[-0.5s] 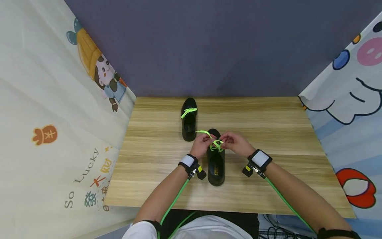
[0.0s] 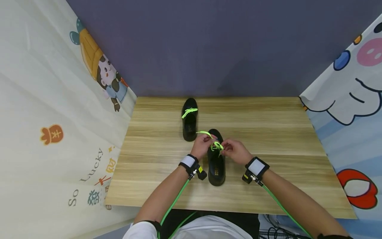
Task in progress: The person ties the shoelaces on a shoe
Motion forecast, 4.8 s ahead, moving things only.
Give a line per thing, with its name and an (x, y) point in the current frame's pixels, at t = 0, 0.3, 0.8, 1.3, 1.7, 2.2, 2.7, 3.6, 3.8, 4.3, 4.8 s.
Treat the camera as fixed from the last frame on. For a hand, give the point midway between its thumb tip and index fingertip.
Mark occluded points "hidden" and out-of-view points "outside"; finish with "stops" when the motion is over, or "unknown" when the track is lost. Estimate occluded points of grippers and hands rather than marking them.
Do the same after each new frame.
left hand: (218, 139) (218, 139) (218, 139) (219, 140) (218, 140) (216, 141) (215, 142) (213, 146) (212, 145) (207, 145) (200, 150)
right hand: (223, 150) (223, 148) (222, 151) (221, 152) (222, 147) (220, 149) (223, 150) (222, 154) (224, 156) (229, 153) (240, 154)

